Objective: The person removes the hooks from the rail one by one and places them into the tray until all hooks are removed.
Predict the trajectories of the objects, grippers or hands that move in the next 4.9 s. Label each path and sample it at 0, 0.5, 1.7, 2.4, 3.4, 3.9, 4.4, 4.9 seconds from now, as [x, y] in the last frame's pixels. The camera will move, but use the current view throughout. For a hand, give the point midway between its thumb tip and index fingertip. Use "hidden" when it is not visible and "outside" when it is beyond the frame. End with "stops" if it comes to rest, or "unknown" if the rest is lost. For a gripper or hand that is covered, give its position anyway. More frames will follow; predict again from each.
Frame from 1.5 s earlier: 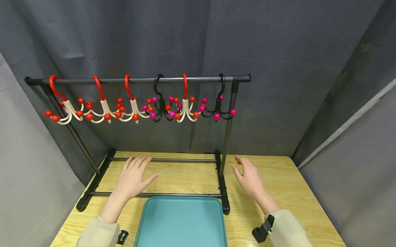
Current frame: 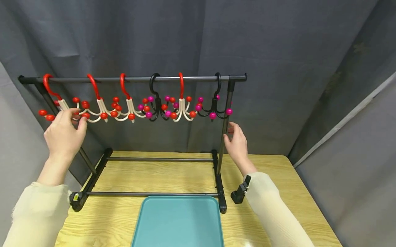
red and white multi-prong hook: [62, 105] [62, 105] [63, 105] [60, 103] [55, 117] [58, 134] [72, 150] [89, 163]
left hand: [89, 114] [67, 95] [56, 85] [52, 81] [45, 93] [50, 112] [65, 129] [85, 144]

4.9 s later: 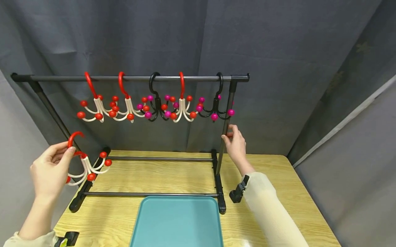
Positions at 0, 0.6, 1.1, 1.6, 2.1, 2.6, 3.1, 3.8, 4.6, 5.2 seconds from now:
red and white multi-prong hook: [85, 165] [108, 184] [134, 190] [156, 194] [177, 201] [192, 207] [205, 208] stops
left hand: [81, 145] [105, 167] [133, 175] [159, 182] [180, 193] [196, 198] [209, 201] [209, 202] [167, 169] [132, 140]

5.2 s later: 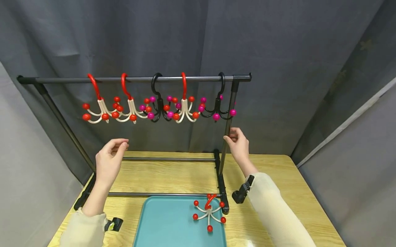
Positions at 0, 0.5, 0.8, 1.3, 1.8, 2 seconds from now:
left hand: [135, 140] [109, 107] [98, 84] [101, 79] [100, 81] [97, 81]

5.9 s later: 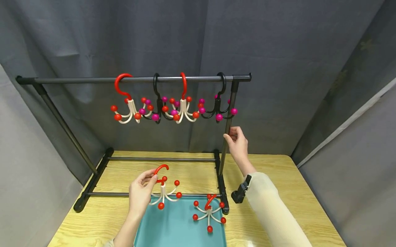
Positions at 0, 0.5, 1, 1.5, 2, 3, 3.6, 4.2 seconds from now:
red and white multi-prong hook: [163, 190] [174, 198] [183, 204] [190, 210] stops
left hand: [164, 172] [175, 182] [185, 191] [193, 200] [194, 203] [162, 164] [138, 135] [120, 89]

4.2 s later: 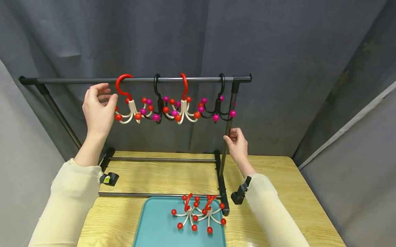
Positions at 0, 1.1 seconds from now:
left hand: [120, 90] [127, 85]

